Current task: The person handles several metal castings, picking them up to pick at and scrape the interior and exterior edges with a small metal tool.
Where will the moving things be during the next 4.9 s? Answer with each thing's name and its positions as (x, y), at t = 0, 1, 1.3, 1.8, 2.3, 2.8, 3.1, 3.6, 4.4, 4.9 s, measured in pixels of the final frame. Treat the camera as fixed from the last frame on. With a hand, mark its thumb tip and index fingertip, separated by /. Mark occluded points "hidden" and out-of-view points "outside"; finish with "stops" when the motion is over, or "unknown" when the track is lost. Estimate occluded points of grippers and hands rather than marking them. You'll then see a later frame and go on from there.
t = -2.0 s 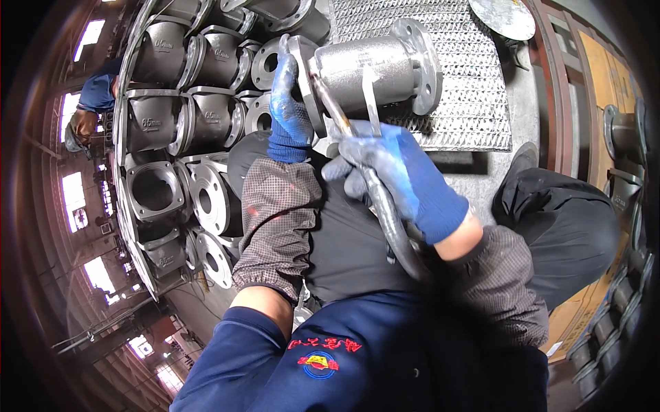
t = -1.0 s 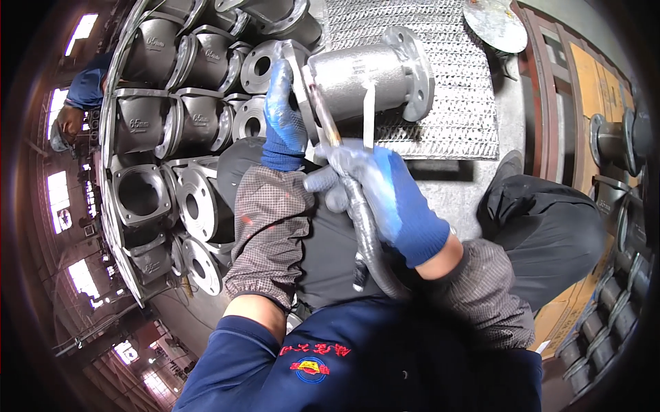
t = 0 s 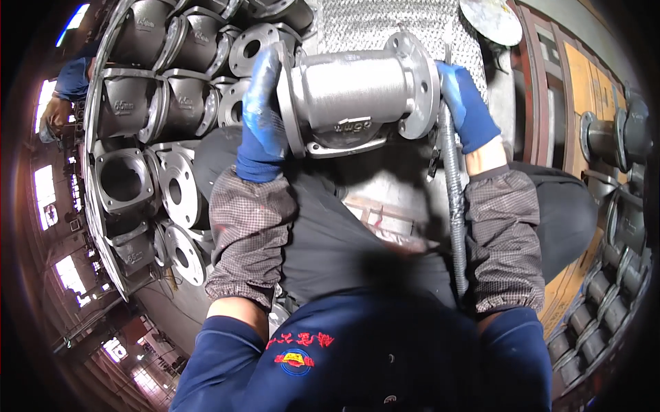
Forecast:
grey flanged valve casting: (356, 93) (357, 89) (351, 88) (367, 97) (378, 100) (372, 92) (353, 92) (393, 94) (427, 117) (356, 113)
pencil grinder with ribbed hose: (447, 129) (456, 110) (472, 128) (450, 171) (488, 183) (530, 142) (531, 130) (555, 121) (494, 131) (430, 107)
thin metal scraper: (434, 160) (476, 115) (493, 96) (464, 140) (491, 147) (553, 116) (557, 105) (585, 84) (509, 92) (451, 60)
left hand: (274, 69)/(280, 48) (285, 44)/(301, 33) (279, 48)/(295, 40) (313, 77)/(309, 45) (330, 75)/(334, 46) (300, 50)/(313, 41) (280, 58)/(288, 50) (365, 58)/(353, 36) (411, 104)/(414, 63) (292, 59)/(331, 60)
right hand: (425, 73)/(416, 72) (431, 62)/(430, 56) (463, 94)/(452, 98) (437, 142)/(428, 147) (471, 153)/(464, 163) (522, 129)/(514, 95) (541, 135)/(519, 101) (578, 117)/(536, 69) (479, 103)/(479, 93) (401, 67)/(402, 62)

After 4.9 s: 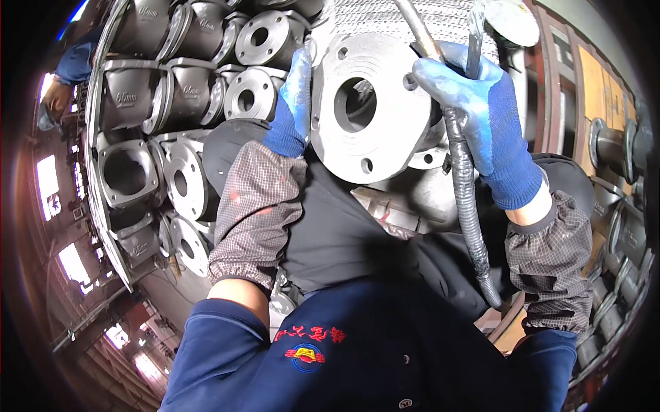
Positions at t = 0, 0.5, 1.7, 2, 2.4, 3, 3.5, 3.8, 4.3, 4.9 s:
grey flanged valve casting: (371, 108) (352, 102) (373, 76) (364, 71) (371, 70) (413, 69) (430, 75) (404, 70) (396, 69) (378, 77)
pencil grinder with ribbed hose: (450, 108) (447, 103) (496, 97) (440, 91) (462, 89) (495, 109) (497, 143) (479, 134) (474, 133) (459, 106)
thin metal scraper: (473, 62) (457, 60) (521, 70) (461, 69) (489, 65) (517, 78) (525, 87) (501, 75) (492, 74) (474, 53)
left hand: (304, 49)/(344, 50) (275, 71)/(292, 71) (311, 41)/(313, 17) (335, 55)/(330, 35) (256, 60)/(279, 52) (337, 52)/(359, 65) (357, 51)/(378, 55) (350, 55)/(332, 37) (337, 58)/(330, 39) (299, 55)/(315, 45)
right hand: (422, 66)/(421, 59) (420, 62)/(424, 62) (489, 62)/(481, 59) (422, 67)/(421, 55) (450, 65)/(451, 50) (491, 74)/(484, 66) (498, 94)/(490, 82) (477, 79)/(464, 77) (466, 80)/(455, 80) (450, 56)/(441, 58)

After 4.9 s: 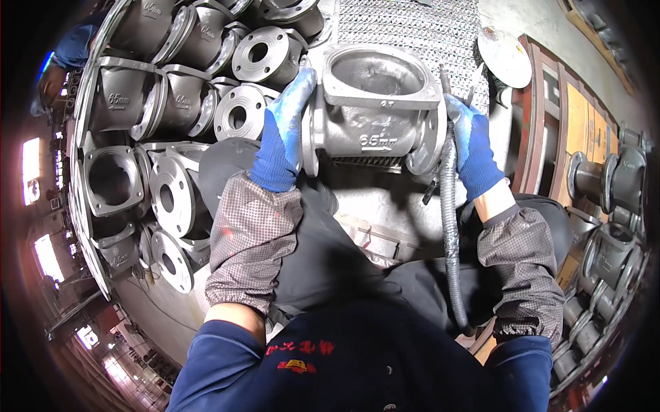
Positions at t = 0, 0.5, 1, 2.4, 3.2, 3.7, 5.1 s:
grey flanged valve casting: (376, 111) (397, 105) (411, 101) (400, 104) (381, 109) (381, 94) (375, 123)
pencil grinder with ribbed hose: (450, 144) (461, 155) (464, 157) (458, 169) (468, 147) (454, 144) (523, 182)
thin metal scraper: (470, 95) (488, 100) (493, 108) hidden (488, 90) (474, 91) (531, 154)
left hand: (304, 82)/(319, 72) (341, 94)/(349, 56) (396, 104)/(347, 49) (346, 80)/(350, 53) (292, 54)/(313, 46) (314, 71)/(314, 39) (336, 59)/(339, 58)
right hand: (447, 97)/(437, 96) (464, 107)/(457, 105) (472, 113)/(462, 113) (456, 115)/(447, 114) (468, 87)/(449, 81) (454, 93)/(438, 90) (509, 186)/(489, 157)

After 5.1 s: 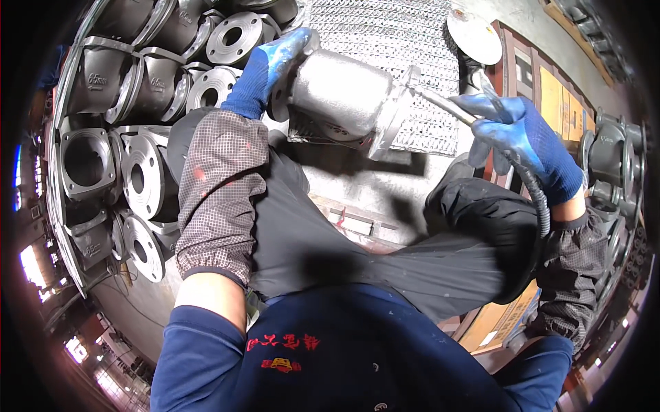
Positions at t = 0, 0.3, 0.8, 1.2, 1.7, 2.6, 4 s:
grey flanged valve casting: (342, 96) (343, 97) (345, 94) (347, 93) (360, 106) (330, 112) (338, 102)
pencil grinder with ribbed hose: (495, 136) (501, 144) (502, 146) (462, 147) (427, 164) (389, 202) (441, 140)
thin metal scraper: (500, 108) (504, 114) (502, 115) (485, 114) (456, 102) hidden (469, 96)
left hand: (304, 35)/(308, 36) (303, 35)/(306, 38) (302, 30)/(311, 29) (288, 46)/(299, 42) (301, 72)/(307, 59) (257, 63)/(276, 54) (268, 36)/(284, 31)
right hand: (480, 138)/(458, 116) (490, 137)/(468, 118) (486, 135)/(467, 108) (457, 112)/(452, 107) (432, 106)/(421, 101) (368, 152)/(351, 123) (443, 100)/(443, 91)

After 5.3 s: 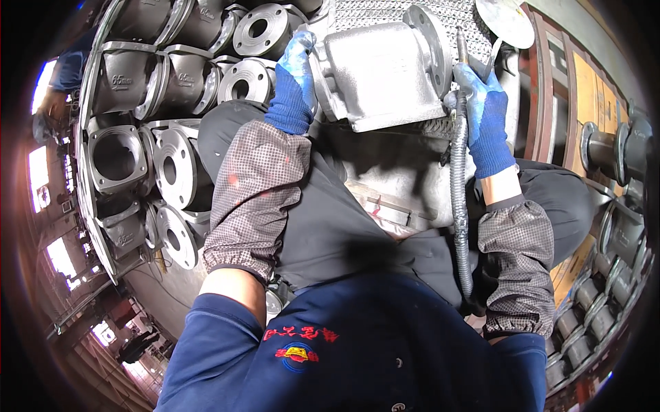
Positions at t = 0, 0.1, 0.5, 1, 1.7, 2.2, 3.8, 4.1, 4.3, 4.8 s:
grey flanged valve casting: (382, 72) (379, 70) (381, 68) (432, 79) (449, 84) (446, 91) (365, 93) (376, 89) (397, 95) (423, 93)
pencil grinder with ribbed hose: (461, 108) (457, 103) (460, 100) (513, 133) (533, 193) (467, 168) (412, 168) stops
thin metal scraper: (489, 65) (487, 60) (491, 63) (545, 108) (550, 160) (451, 158) (451, 44) (482, 67) (491, 75) (513, 85)
left hand: (302, 34)/(322, 33) (289, 36)/(306, 33) (302, 28)/(316, 30) (437, 33)/outside (437, 122)/(446, 117) (465, 122)/(479, 137) (300, 53)/(333, 47) (330, 59)/(339, 55) (364, 61)/(360, 73) (436, 110)/(408, 68)
right hand: (461, 67)/(462, 63) (455, 61)/(456, 54) (461, 62)/(461, 57) (521, 97)/(515, 93) (545, 147)/(507, 126) (442, 171)/(445, 169) (409, 44)/(403, 38) (444, 64)/(440, 51) (463, 67)/(456, 55) (490, 75)/(480, 69)

